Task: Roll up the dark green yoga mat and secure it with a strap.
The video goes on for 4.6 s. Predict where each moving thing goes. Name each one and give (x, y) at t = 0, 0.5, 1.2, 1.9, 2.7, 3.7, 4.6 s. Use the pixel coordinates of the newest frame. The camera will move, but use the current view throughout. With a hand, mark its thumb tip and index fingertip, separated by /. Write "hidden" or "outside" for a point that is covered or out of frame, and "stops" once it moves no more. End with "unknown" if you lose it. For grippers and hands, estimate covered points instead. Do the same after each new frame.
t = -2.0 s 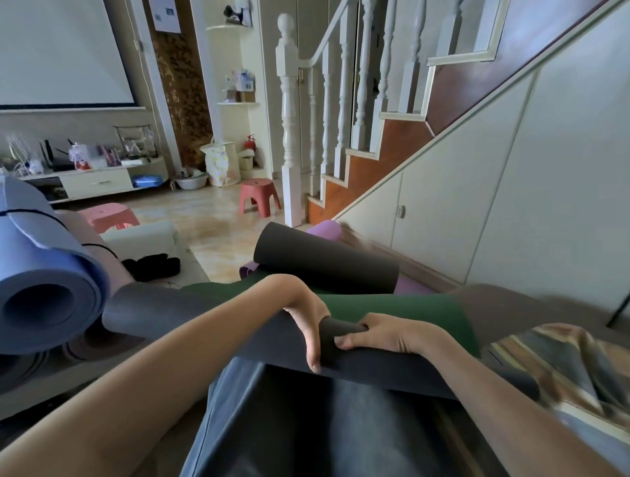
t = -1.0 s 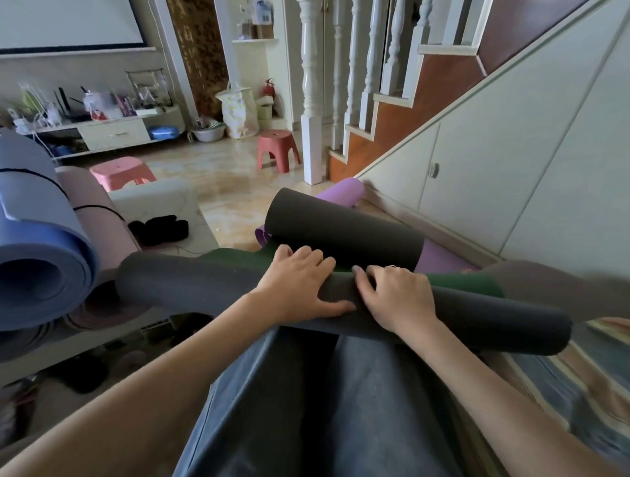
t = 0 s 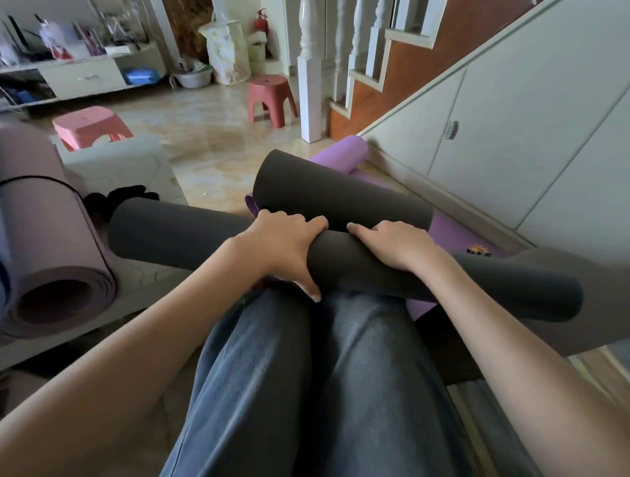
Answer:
dark green and charcoal yoga mat: (340, 262) (337, 256) (331, 415) (333, 419) (336, 324) (337, 279) (343, 268)
left hand: (324, 297)/(322, 235) (322, 277)/(328, 247) outside/(314, 401) (337, 435)/(322, 386) (325, 271)/(295, 275) (334, 236)/(320, 249) (327, 311)/(336, 238)
right hand: (348, 222)/(364, 245) (343, 220)/(364, 249) (369, 356)/(373, 385) (328, 393)/(358, 374) (336, 302)/(358, 316) (345, 243)/(363, 261) (361, 217)/(375, 238)

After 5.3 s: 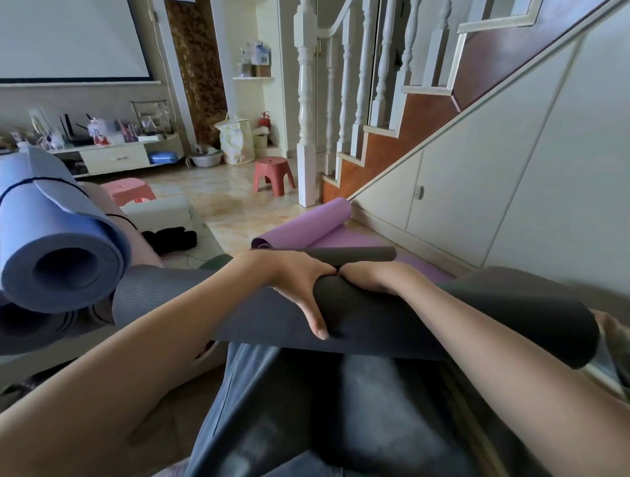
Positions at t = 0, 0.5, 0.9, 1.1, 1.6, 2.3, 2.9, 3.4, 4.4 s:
dark green and charcoal yoga mat: (346, 313) (350, 318) (346, 314) (347, 310) (349, 296) (345, 277) (347, 268) (348, 266) (353, 268)
left hand: (328, 334)/(343, 290) (335, 332)/(338, 306) (344, 318)/(343, 291) (348, 301)/(340, 278) (335, 283)/(335, 279) (330, 240)/(317, 259) (327, 238)/(313, 251) (328, 235)/(316, 247) (324, 290)/(326, 246)
right hand: (335, 267)/(337, 283) (349, 258)/(364, 274) (337, 267)/(349, 285) (339, 264)/(351, 274) (329, 255)/(345, 271) (330, 237)/(347, 259) (326, 235)/(354, 252) (330, 227)/(348, 249) (353, 296)/(356, 243)

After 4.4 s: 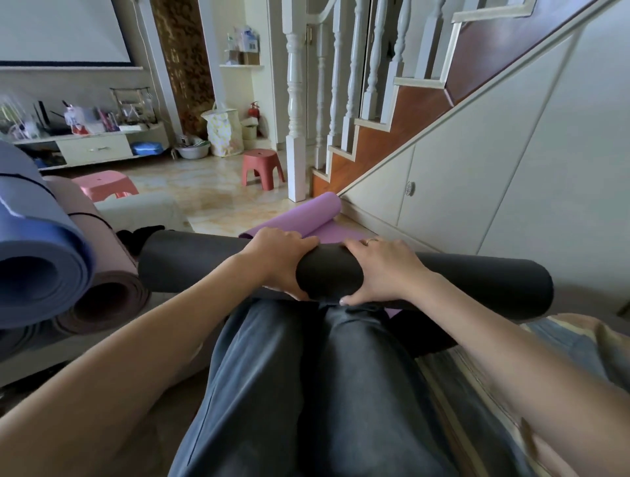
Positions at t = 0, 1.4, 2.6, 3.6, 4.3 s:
dark green and charcoal yoga mat: (340, 273) (340, 312) (333, 273) (328, 261) (326, 259)
left hand: (309, 298)/(311, 250) (306, 261)/(289, 273) (337, 234)/(316, 241) (307, 278)/(299, 247) (304, 280)/(297, 243)
right hand: (339, 304)/(344, 246) (350, 269)/(365, 264) (347, 220)/(358, 235) (328, 229)/(339, 244) (341, 291)/(330, 227)

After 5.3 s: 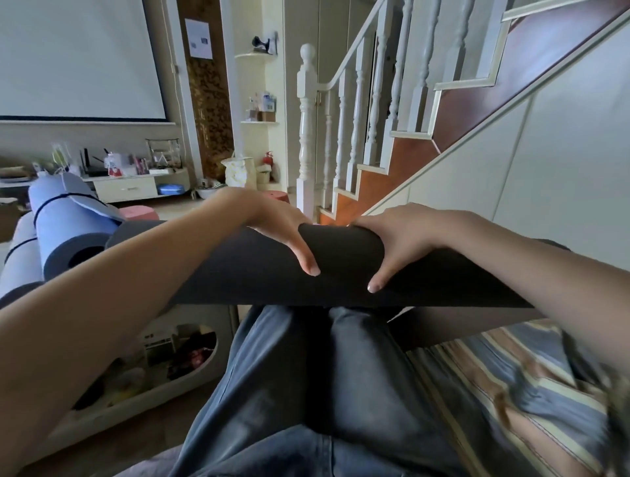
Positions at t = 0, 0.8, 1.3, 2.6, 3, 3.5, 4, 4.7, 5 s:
dark green and charcoal yoga mat: (340, 266) (329, 312) (322, 292) (318, 270) (315, 265) (319, 263) (317, 260) (313, 306) (311, 290)
left hand: (317, 274)/(314, 254) (301, 279)/(282, 282) (274, 270)/(272, 282) (327, 241)/(321, 258) (317, 262)/(316, 233) (296, 276)/(313, 235) (293, 276)/(308, 238) (281, 305)/(295, 285) (295, 263)/(289, 272)
right hand: (366, 288)/(346, 234) (344, 284)/(348, 273) (352, 240)/(363, 257) (332, 240)/(344, 259) (328, 236)/(343, 257) (324, 231)/(340, 241) (339, 286)/(335, 240) (341, 307)/(326, 279) (336, 264)/(334, 261)

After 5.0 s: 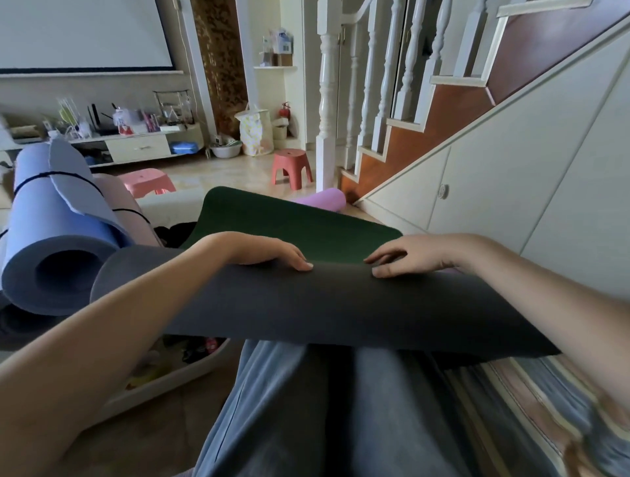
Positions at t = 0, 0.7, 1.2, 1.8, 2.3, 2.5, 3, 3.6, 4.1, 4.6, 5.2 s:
dark green and charcoal yoga mat: (333, 303) (339, 280) (340, 263) (332, 278) (323, 300) (323, 286) (316, 271) (305, 270) (298, 300) (303, 280) (311, 278)
left hand: (313, 274)/(306, 275) (336, 289)/(330, 248) (323, 267)/(324, 252) (321, 267)/(308, 260) (317, 255)/(316, 260) (316, 236)/(326, 245) (334, 282)/(337, 244) (341, 264)/(332, 251) (333, 264)/(336, 262) (321, 244)/(306, 257) (339, 242)/(324, 254)
right hand: (366, 273)/(362, 261) (366, 242)/(373, 250) (375, 303)/(350, 225) (388, 311)/(350, 233) (379, 296)/(352, 246) (372, 255)/(363, 240) (360, 230)/(366, 231) (366, 301)/(343, 229) (366, 308)/(342, 255) (363, 227)/(359, 235) (414, 202)/(412, 205)

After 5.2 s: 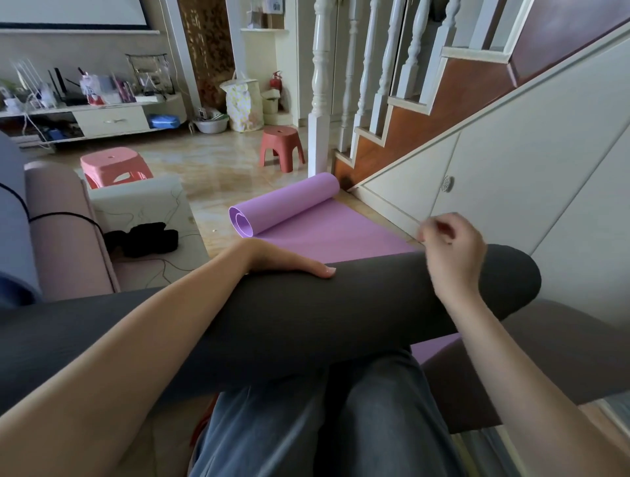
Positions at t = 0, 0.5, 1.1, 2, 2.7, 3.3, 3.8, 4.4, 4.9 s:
dark green and charcoal yoga mat: (290, 321) (297, 316) (318, 192) (255, 318) (248, 338) (241, 332) (247, 351) (247, 356) (248, 358)
left hand: (328, 275)/(309, 288) (323, 284)/(307, 291) (367, 147)/(340, 144) (260, 316)/(220, 255) (177, 221)/(212, 239) (177, 216)/(209, 235) (221, 222)/(238, 230) (220, 257)/(228, 261) (230, 273)/(234, 247)
right hand: (426, 223)/(423, 226) (463, 261)/(466, 288) (493, 13)/(514, 62) (246, 295)/(282, 218) (234, 313)/(272, 231) (154, 166)/(174, 158) (205, 240)/(191, 226) (231, 221)/(248, 256) (250, 226)/(252, 247)

